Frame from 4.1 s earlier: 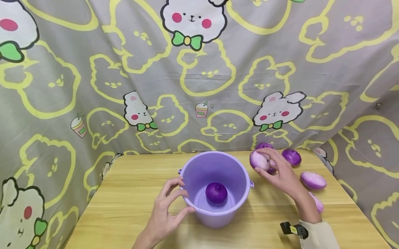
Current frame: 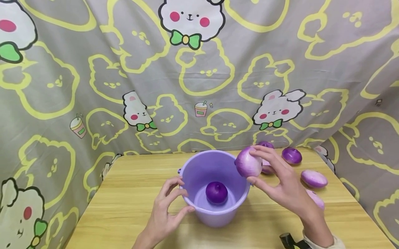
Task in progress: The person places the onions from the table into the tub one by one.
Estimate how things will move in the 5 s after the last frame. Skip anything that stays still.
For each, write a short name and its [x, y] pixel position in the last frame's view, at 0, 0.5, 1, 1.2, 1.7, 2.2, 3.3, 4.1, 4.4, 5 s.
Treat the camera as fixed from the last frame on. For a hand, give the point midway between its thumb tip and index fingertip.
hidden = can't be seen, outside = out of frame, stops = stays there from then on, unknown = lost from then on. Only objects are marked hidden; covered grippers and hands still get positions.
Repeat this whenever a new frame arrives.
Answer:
pale purple and white onion: [249, 163] [242, 168] [234, 172] [232, 175] [228, 178] [226, 181] [220, 189] [218, 206] stops
right hand: [252, 168] [245, 173] [236, 179] [234, 181] [229, 184] [226, 187] [220, 195] [218, 198] [219, 198] [230, 186]

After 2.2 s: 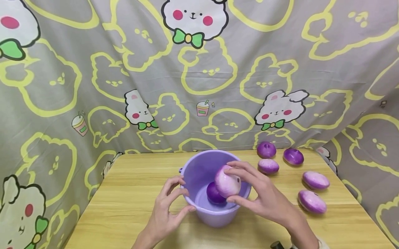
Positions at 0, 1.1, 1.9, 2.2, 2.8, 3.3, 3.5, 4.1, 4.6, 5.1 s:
pale purple and white onion: [228, 182] [222, 190] [220, 206] stops
right hand: [228, 188] [221, 195] [220, 198] [220, 198] [232, 186] [244, 176] [250, 173] [256, 162] [257, 158] [260, 155]

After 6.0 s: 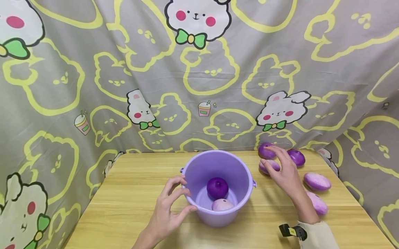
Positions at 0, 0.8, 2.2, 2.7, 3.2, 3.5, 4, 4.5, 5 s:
right hand: [265, 155] [265, 158] [265, 162] [266, 163] [265, 166] [265, 166] [265, 166] [266, 164] [268, 163]

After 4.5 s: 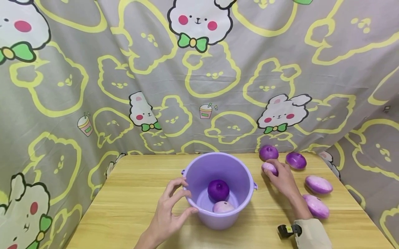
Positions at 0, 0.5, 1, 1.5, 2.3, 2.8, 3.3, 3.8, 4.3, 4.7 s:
pale purple and white onion: [271, 169] [272, 167] [273, 166] [273, 164] [274, 157] [275, 155] [274, 154] [274, 152] stops
right hand: [267, 166] [269, 165] [270, 164] [272, 161] [273, 156] [273, 154] stops

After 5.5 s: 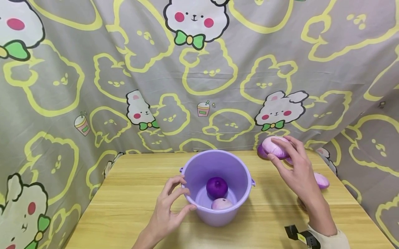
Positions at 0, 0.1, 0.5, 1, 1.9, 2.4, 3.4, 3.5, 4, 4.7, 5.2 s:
pale purple and white onion: [275, 147] [275, 147] [276, 146] [276, 147] [274, 149] [271, 151] [258, 156] [257, 156] [253, 159] [247, 161] [243, 162]
right hand: [273, 149] [273, 149] [273, 150] [273, 151] [271, 155] [267, 157] [255, 163] [254, 163] [248, 165] [244, 169] [240, 171]

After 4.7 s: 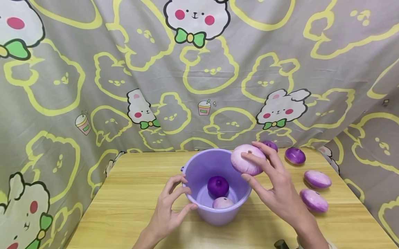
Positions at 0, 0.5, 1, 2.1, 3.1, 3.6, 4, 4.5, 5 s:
pale purple and white onion: [248, 160] [244, 161] [241, 163] [237, 172] [229, 188] stops
right hand: [245, 168] [241, 170] [238, 172] [238, 171] [244, 170] [254, 163] [263, 158] [278, 152] [289, 148]

